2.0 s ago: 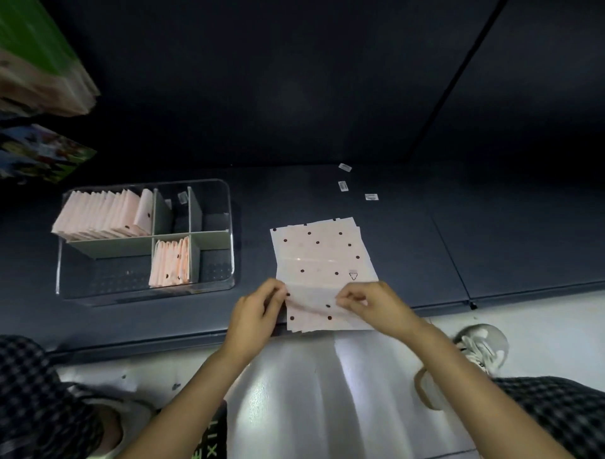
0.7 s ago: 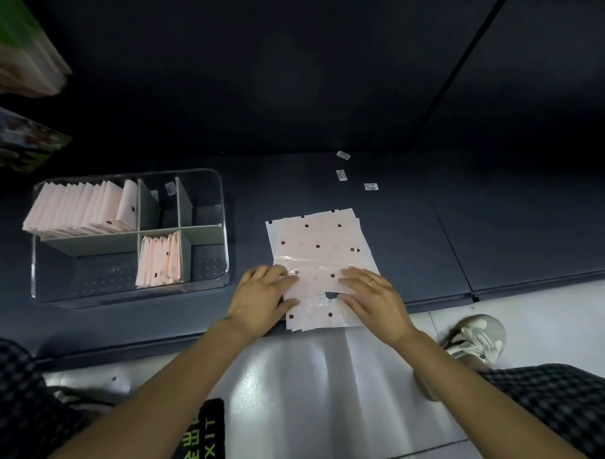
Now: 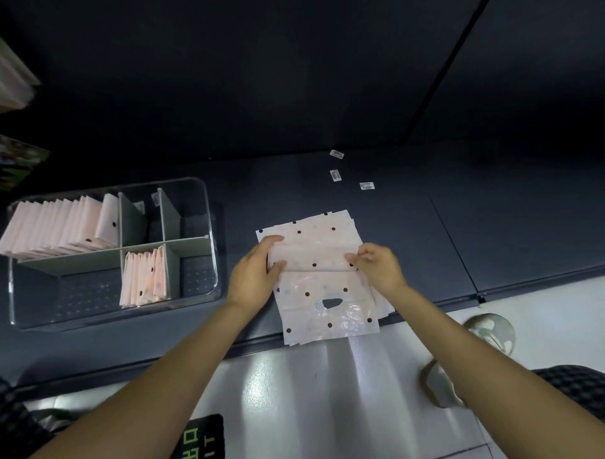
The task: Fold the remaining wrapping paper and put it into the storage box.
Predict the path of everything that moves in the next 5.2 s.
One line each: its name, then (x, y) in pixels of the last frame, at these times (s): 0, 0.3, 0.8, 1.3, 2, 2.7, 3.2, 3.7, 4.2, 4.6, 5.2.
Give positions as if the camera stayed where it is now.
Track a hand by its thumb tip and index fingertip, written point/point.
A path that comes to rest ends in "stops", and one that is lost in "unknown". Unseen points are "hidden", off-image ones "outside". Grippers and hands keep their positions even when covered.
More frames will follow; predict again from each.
pink dotted wrapping sheet: (314, 254) (315, 253) (313, 253) (314, 252) (297, 254) (282, 308) (277, 310) (253, 304) (220, 287) (189, 263) (189, 277)
left hand: (282, 260)/(281, 238) (314, 286)/(308, 250) (322, 294)/(304, 249) (320, 289)/(310, 251) (286, 251)/(299, 258) (258, 277)/(263, 273) (256, 264)/(264, 275) (247, 280)/(248, 280) (208, 296)/(201, 299) (154, 282)/(160, 280) (155, 283)/(170, 267)
right hand: (346, 255)/(355, 265) (347, 244)/(351, 254) (306, 272)/(303, 245) (349, 258)/(336, 230) (307, 247)/(304, 250) (301, 277)/(290, 273) (301, 280)/(281, 282) (268, 270)/(260, 276) (225, 290)/(223, 293) (204, 258)/(207, 276) (183, 282)/(181, 280)

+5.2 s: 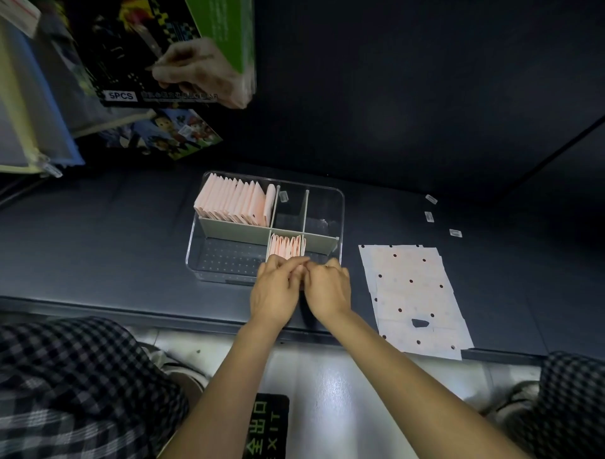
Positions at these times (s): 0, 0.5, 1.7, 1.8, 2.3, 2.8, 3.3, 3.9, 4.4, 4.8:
pink dotted wrapping sheet: (411, 296) (411, 296) (402, 294) (400, 294) (405, 297) (403, 297) (403, 294) (399, 283) stops
left hand: (299, 264)/(308, 255) (299, 271)/(303, 260) (393, 338)/(390, 303) (389, 346)/(383, 308) (394, 352)/(386, 318) (393, 345)/(393, 312) (394, 319)/(391, 290) (380, 277)/(371, 259) (404, 314)/(392, 272) (399, 316)/(391, 275)
right hand: (312, 270)/(304, 268) (401, 343)/(410, 305) (399, 272)/(400, 277) (395, 271)/(397, 275) (386, 328)/(382, 308) (439, 354)/(434, 318) (423, 322)/(420, 291) (427, 287)/(439, 297) (424, 282)/(437, 293) (390, 291)/(391, 268)

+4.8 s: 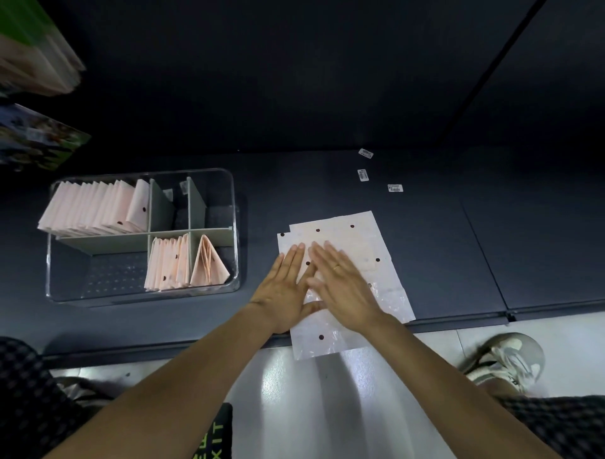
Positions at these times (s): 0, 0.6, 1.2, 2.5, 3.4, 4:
pink dotted wrapping sheet: (328, 258) (330, 256) (317, 252) (289, 312) (262, 266) (220, 254)
left hand: (326, 300)/(316, 254) (328, 279)/(317, 247) (313, 247)/(325, 262) (287, 274)/(292, 279) (219, 260)/(225, 249) (202, 272)/(197, 266)
right hand: (308, 275)/(312, 246) (366, 264)/(349, 240) (324, 251)/(322, 253) (295, 276)/(285, 277) (269, 270)/(273, 287) (226, 246)/(235, 255)

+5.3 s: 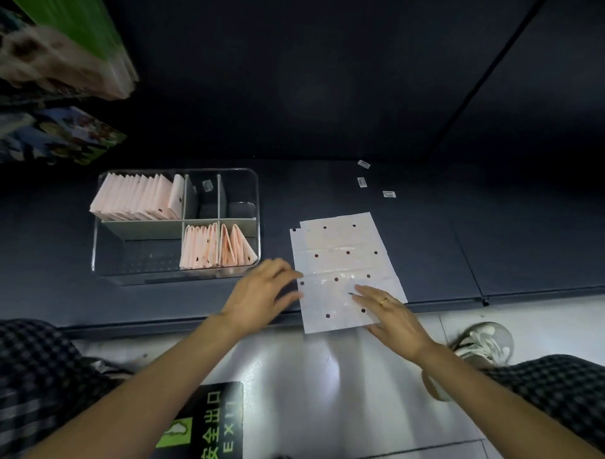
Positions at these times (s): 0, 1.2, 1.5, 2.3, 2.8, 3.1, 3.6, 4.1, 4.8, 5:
pink dotted wrapping sheet: (341, 274) (337, 256) (339, 256) (338, 257) (341, 246) (340, 245) (338, 244) (337, 248) (343, 244) (344, 242)
left hand: (300, 293)/(300, 271) (332, 310)/(322, 270) (335, 312)/(323, 270) (316, 283)/(311, 264) (309, 236)/(307, 243) (331, 255)/(326, 230) (339, 277)/(335, 245) (335, 276)/(335, 247) (341, 250)/(331, 241) (344, 248)/(331, 241)
right hand: (368, 325)/(352, 296) (348, 237)/(352, 238) (325, 280)/(323, 259) (355, 279)/(354, 256) (362, 249)/(363, 244) (359, 243)/(367, 240) (338, 241)/(344, 222) (351, 260)/(350, 235) (368, 248)/(354, 239) (363, 239)/(360, 237)

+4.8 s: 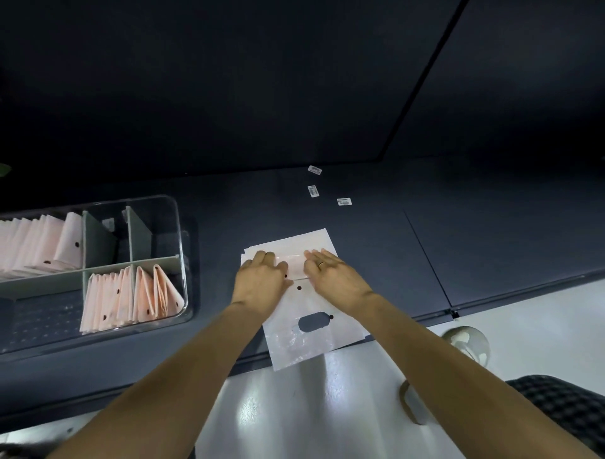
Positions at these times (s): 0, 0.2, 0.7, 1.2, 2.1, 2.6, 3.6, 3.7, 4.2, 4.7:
pink dotted wrapping sheet: (294, 266) (295, 264) (278, 239) (264, 280) (262, 322) (243, 328) (225, 288) (223, 290) (177, 280) (168, 283)
left hand: (291, 275)/(280, 264) (294, 273)/(280, 264) (268, 235)/(273, 244) (248, 284)/(253, 286) (239, 280)/(252, 297) (243, 293)/(253, 301) (180, 295)/(173, 279) (189, 301)/(180, 277) (166, 316)/(148, 315) (152, 319)/(147, 305)
right hand: (322, 269)/(306, 259) (315, 259)/(313, 255) (308, 233)/(311, 222) (269, 283)/(271, 284) (282, 299)/(267, 309) (247, 303)/(243, 312) (229, 301)/(224, 317) (227, 299)/(221, 318) (179, 281)/(183, 293) (171, 290)/(178, 298)

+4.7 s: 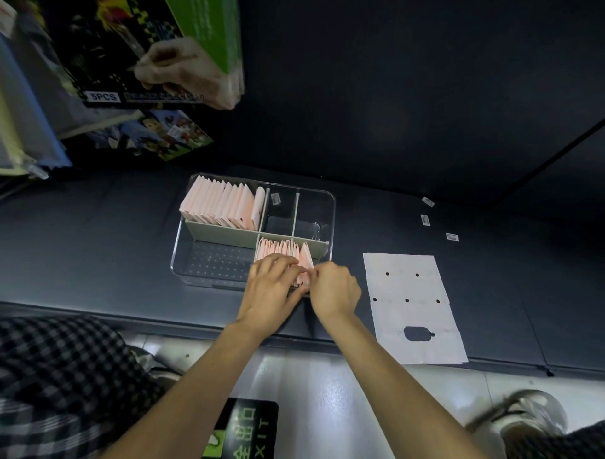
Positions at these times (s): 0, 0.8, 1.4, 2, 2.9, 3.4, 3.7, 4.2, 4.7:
pink dotted wrapping sheet: (410, 304) (410, 304) (410, 304) (406, 310) (393, 295) (395, 294) (392, 295) (392, 296) (394, 287)
left hand: (302, 286)/(298, 275) (307, 271)/(305, 254) (382, 366)/(388, 330) (382, 347)/(382, 335) (375, 351)/(371, 314) (375, 357)/(366, 316) (380, 350)/(365, 312) (382, 320)/(379, 293) (379, 293)/(376, 282)
right hand: (318, 268)/(316, 276) (312, 278)/(306, 265) (415, 375)/(412, 346) (403, 351)/(410, 354) (389, 267)/(389, 269) (376, 318)/(376, 296) (427, 361)/(427, 321) (418, 327)/(419, 299) (430, 306)/(427, 302)

